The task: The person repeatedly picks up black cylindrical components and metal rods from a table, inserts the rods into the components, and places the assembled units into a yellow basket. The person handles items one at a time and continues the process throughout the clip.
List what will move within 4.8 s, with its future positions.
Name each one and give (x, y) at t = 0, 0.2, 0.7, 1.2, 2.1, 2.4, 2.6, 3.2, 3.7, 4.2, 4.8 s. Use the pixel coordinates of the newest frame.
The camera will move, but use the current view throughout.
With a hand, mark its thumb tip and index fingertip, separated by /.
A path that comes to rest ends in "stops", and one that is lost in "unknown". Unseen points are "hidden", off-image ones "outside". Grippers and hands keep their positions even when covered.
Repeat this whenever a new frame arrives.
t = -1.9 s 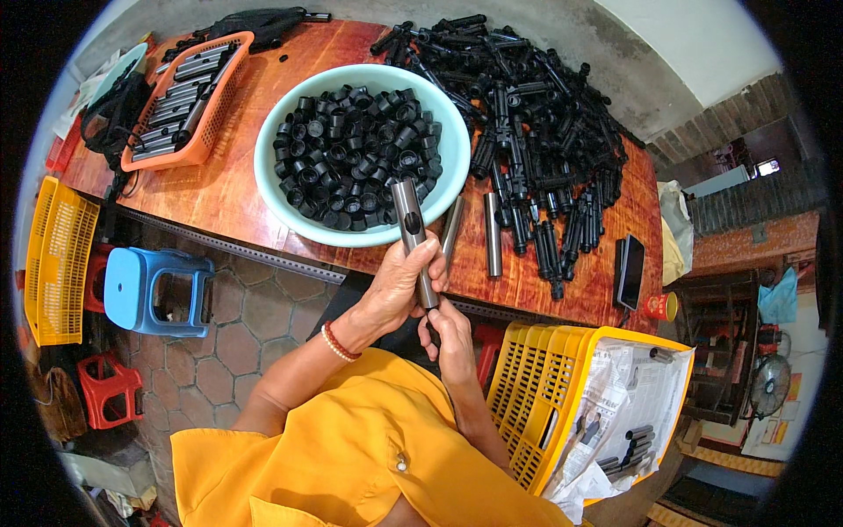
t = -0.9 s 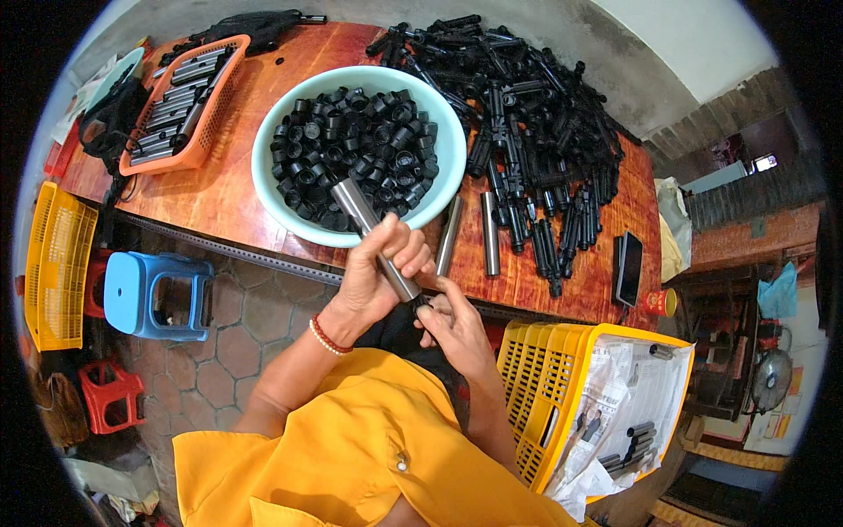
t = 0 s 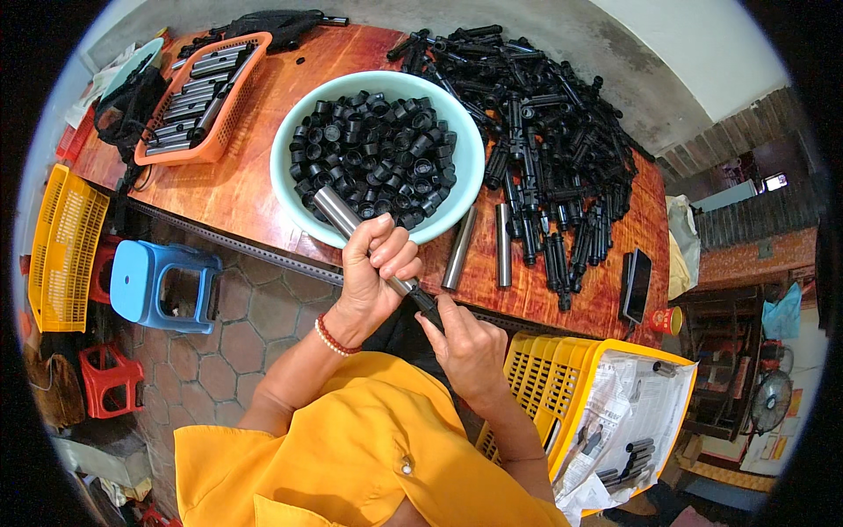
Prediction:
steel tube with oval hole: (365, 240) (364, 242) (332, 221) (373, 242) (395, 255) (396, 253) (392, 252) (387, 253) (381, 249) (378, 250) (368, 247)
long black plastic insert: (431, 310) (429, 311) (425, 297) (447, 320) (454, 318) (441, 313) (437, 313) (430, 316) (426, 308) (425, 309) (415, 301)
left hand: (384, 213)/(370, 247) (382, 214)/(368, 249) (351, 194)/(337, 230) (392, 216)/(376, 252) (426, 242)/(403, 275) (415, 228)/(395, 261) (408, 228)/(387, 259) (405, 234)/(385, 264) (398, 229)/(382, 259) (398, 228)/(381, 261) (390, 223)/(371, 257)
right hand: (419, 319)/(441, 299) (416, 317)/(438, 297) (482, 343)/(495, 265) (512, 349)/(503, 258) (503, 312)/(496, 223) (518, 312)/(500, 239) (474, 303)/(462, 280) (408, 320)/(438, 320) (406, 312)/(431, 308) (405, 312)/(432, 309) (512, 353)/(537, 291)

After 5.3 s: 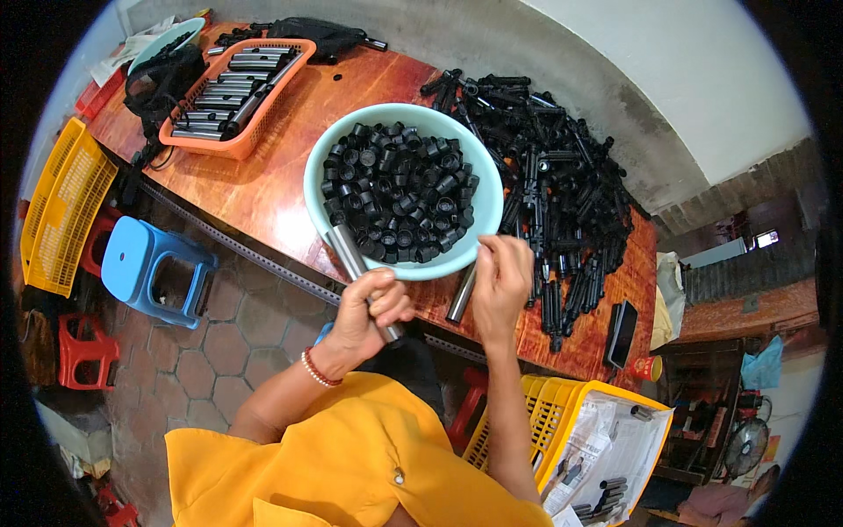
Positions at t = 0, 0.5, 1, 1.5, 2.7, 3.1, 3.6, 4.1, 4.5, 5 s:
steel tube with oval hole: (366, 283) (337, 297) (377, 298) (398, 311) (400, 358) (413, 342) (397, 337) (401, 347) (438, 327) (424, 327)
black plastic end cap: hidden (413, 209) (423, 233) (421, 283) (438, 332) (444, 325) (430, 309) (435, 316) (498, 312) (482, 323)
left hand: (391, 271)/(370, 299) (362, 283)/(349, 307) (406, 310)/(386, 318) (415, 333)/(394, 335) (407, 388)/(383, 376) (421, 368)/(397, 366) (415, 369)/(395, 359) (418, 374)/(396, 366) (405, 329)/(428, 336) (398, 327)/(419, 328)
right hand: (481, 253)/(484, 242) (415, 218)/(410, 199) (425, 247)/(421, 221) (425, 296)/(419, 270) (444, 347)/(426, 320) (446, 341)/(434, 313) (427, 329)/(427, 290) (424, 331)/(433, 297) (478, 322)/(492, 295) (460, 333)/(480, 303)

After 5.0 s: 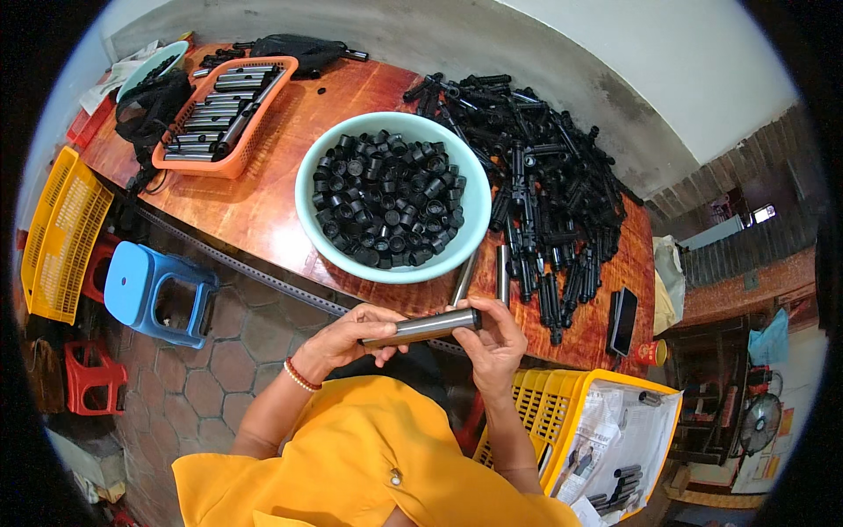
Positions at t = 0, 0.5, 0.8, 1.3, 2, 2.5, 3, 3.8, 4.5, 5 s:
steel tube with oval hole: (419, 328) (499, 313) (492, 310) (488, 311) (479, 319) hidden hidden hidden hidden hidden
black plastic end cap: (476, 319) (525, 310) (515, 306) (512, 308) hidden hidden hidden hidden hidden hidden
left hand: (394, 330)/(415, 329) (501, 329)/(515, 299) (498, 323)/(506, 299) (491, 323)/(499, 303) (493, 328)/(499, 298) (489, 330)/(496, 303) (490, 329)/(497, 303) (505, 331)/(514, 310) (511, 335)/(518, 312) (525, 334)/(527, 315)
right hand: (455, 331)/(471, 299) (516, 320)/(524, 294) (510, 314)/(514, 291) (509, 285)/(510, 263) (461, 274)/(479, 285) (459, 274)/(481, 286) (454, 280)/(472, 282) (458, 302)/(459, 290) (457, 287)/(466, 285) (462, 275)/(472, 277)

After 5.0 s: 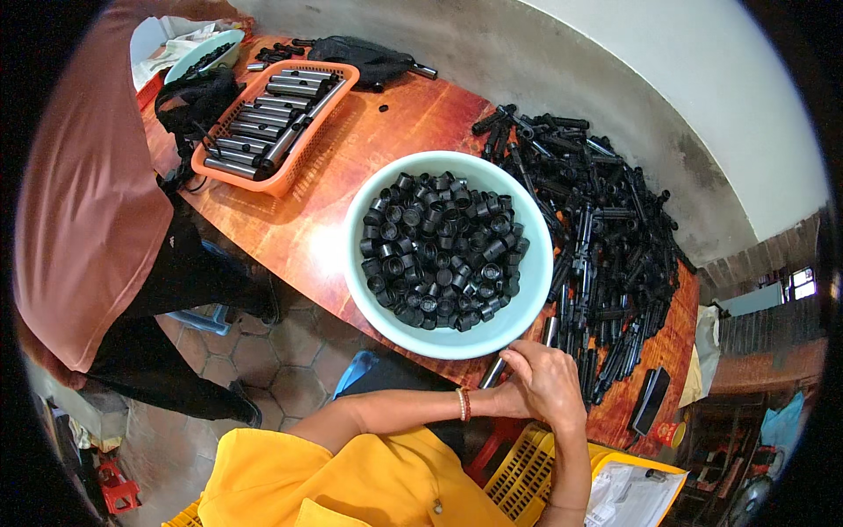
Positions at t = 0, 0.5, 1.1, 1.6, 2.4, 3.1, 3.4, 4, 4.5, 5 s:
steel tube with oval hole: hidden hidden hidden hidden hidden (518, 360) (320, 229) (290, 94) (285, 95) hidden
black plastic end cap: hidden hidden hidden hidden hidden (525, 354) (284, 190) hidden hidden hidden
left hand: (554, 409)/(561, 390) (548, 412)/(558, 394) (558, 410)/(562, 387) (562, 407)/(566, 375) (554, 409)/(562, 386) (536, 380)/(527, 373) (312, 200)/(318, 194) (277, 76)/(279, 84) (281, 86)/(270, 96) (314, 104)/(303, 95)
right hand: (507, 353)/(516, 352) (506, 376)/(510, 360) (523, 349)/(523, 348) (537, 338)/(539, 340) (512, 345)/(522, 349) (617, 374)/(607, 348) (547, 386)/(539, 371) (530, 385)/(532, 373) (524, 388)/(523, 380) (522, 385)/(522, 377)

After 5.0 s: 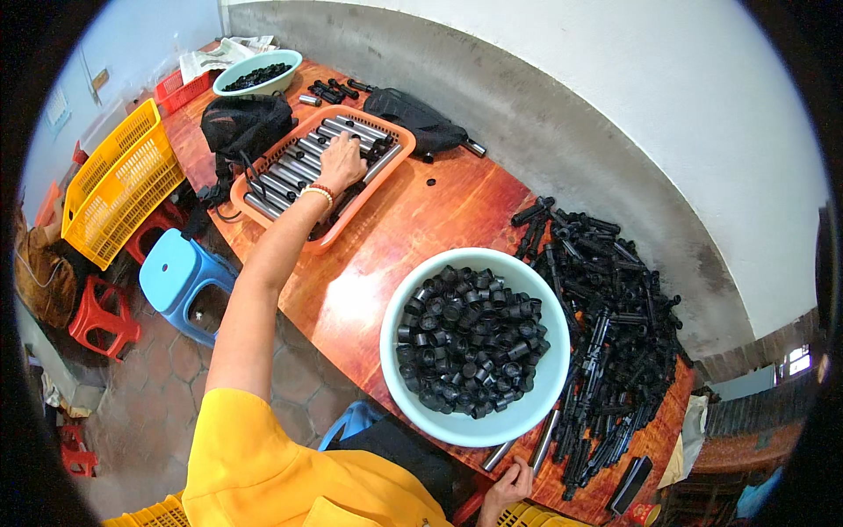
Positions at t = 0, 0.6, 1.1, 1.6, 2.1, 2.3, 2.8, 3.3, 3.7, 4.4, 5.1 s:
steel tube with oval hole: (498, 453) (498, 453) (498, 453) (529, 448) (539, 464) (479, 477) (417, 431) (438, 440) (450, 446) (445, 441) (443, 445)
long black plastic insert: hidden hidden hidden (557, 375) (557, 375) (557, 375) (557, 375) (530, 409) (550, 425) (469, 472) (478, 493)
left hand: (364, 162)/(355, 148) (311, 220)/(313, 203) (396, 356)/(386, 323) (368, 320)/(367, 297) (383, 368)/(371, 333) (466, 456)/(478, 446) (415, 407)/(429, 411) (439, 420)/(448, 424) (456, 430)/(463, 431) (468, 426)/(470, 412) (466, 429)/(463, 425)
right hand: (517, 466)/(517, 459) (509, 462)/(511, 457) (486, 444)/(536, 431) (511, 457)/(523, 439) (508, 481)/(530, 453) (460, 487)/(484, 467) (495, 400)/(525, 384) (513, 425)/(528, 408) (541, 469)/(538, 446) (460, 490)/(480, 467) (479, 479)/(470, 461)

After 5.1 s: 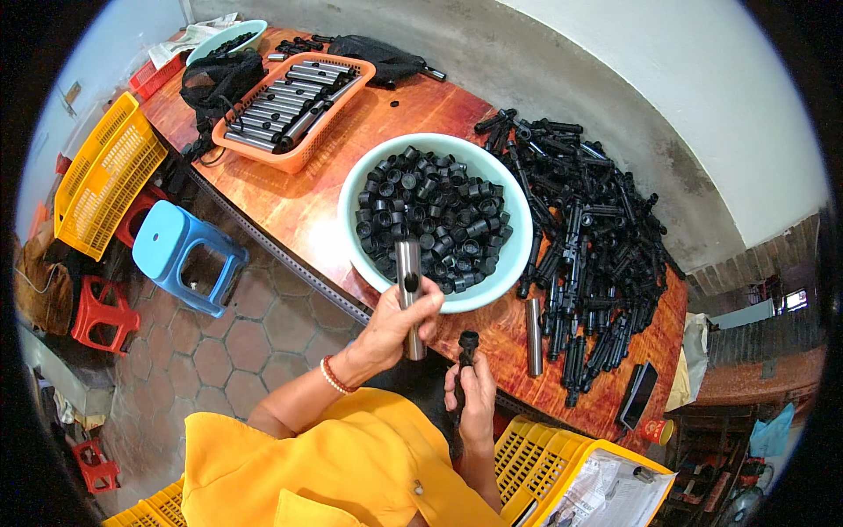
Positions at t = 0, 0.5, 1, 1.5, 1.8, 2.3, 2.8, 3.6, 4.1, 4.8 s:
steel tube with oval hole: (411, 299) (413, 283) (422, 290) (433, 310) (432, 313) (433, 317) (434, 320) (407, 298) (392, 297) (374, 287)
long black plastic insert: (464, 374) (443, 373) (435, 371) (437, 399) (434, 401) (432, 399) (432, 395) (438, 379) (441, 374) (440, 369)
left hand: (439, 297)/(438, 298) (432, 268)/(428, 277) (448, 286)/(440, 292) (457, 309)/(449, 318) (458, 315)/(449, 320) (457, 317)/(447, 323) (458, 321)/(446, 327) (405, 263)/(422, 303) (414, 275)/(395, 304) (394, 263)/(374, 291)
right hand: (466, 366)/(455, 350) (441, 376)/(429, 371) (433, 370)/(424, 368) (432, 384)/(421, 371) (435, 377)/(421, 373) (433, 377)/(422, 382) (437, 379)/(423, 382) (429, 381)/(427, 363) (430, 371)/(448, 352) (436, 387)/(473, 340)

